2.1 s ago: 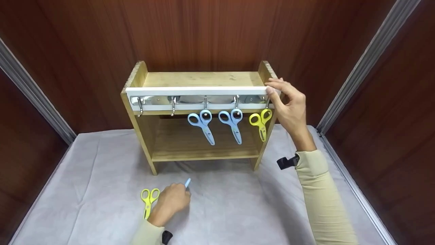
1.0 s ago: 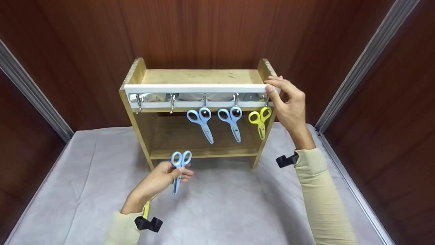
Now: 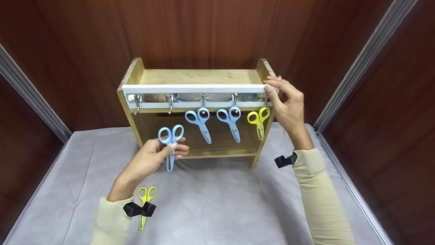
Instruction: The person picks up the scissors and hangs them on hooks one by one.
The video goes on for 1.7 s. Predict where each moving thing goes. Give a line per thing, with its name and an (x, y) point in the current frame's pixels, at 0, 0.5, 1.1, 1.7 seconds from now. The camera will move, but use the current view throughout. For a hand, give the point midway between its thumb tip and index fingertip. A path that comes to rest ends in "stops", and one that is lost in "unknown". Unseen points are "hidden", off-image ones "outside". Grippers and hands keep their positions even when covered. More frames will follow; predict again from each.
light blue scissors: (171, 145) (169, 135) (164, 127) (165, 128)
left hand: (185, 141) (183, 130) (179, 121) (179, 122)

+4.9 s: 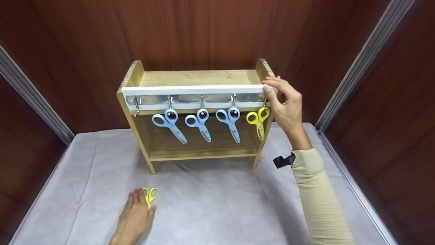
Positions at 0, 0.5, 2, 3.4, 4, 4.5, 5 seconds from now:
yellow scissors: (148, 205) (148, 203) (143, 190) (144, 151) (138, 136) (137, 131) (140, 130)
left hand: (151, 195) (150, 194) (152, 185) (154, 147) (148, 132) (148, 126) (148, 125)

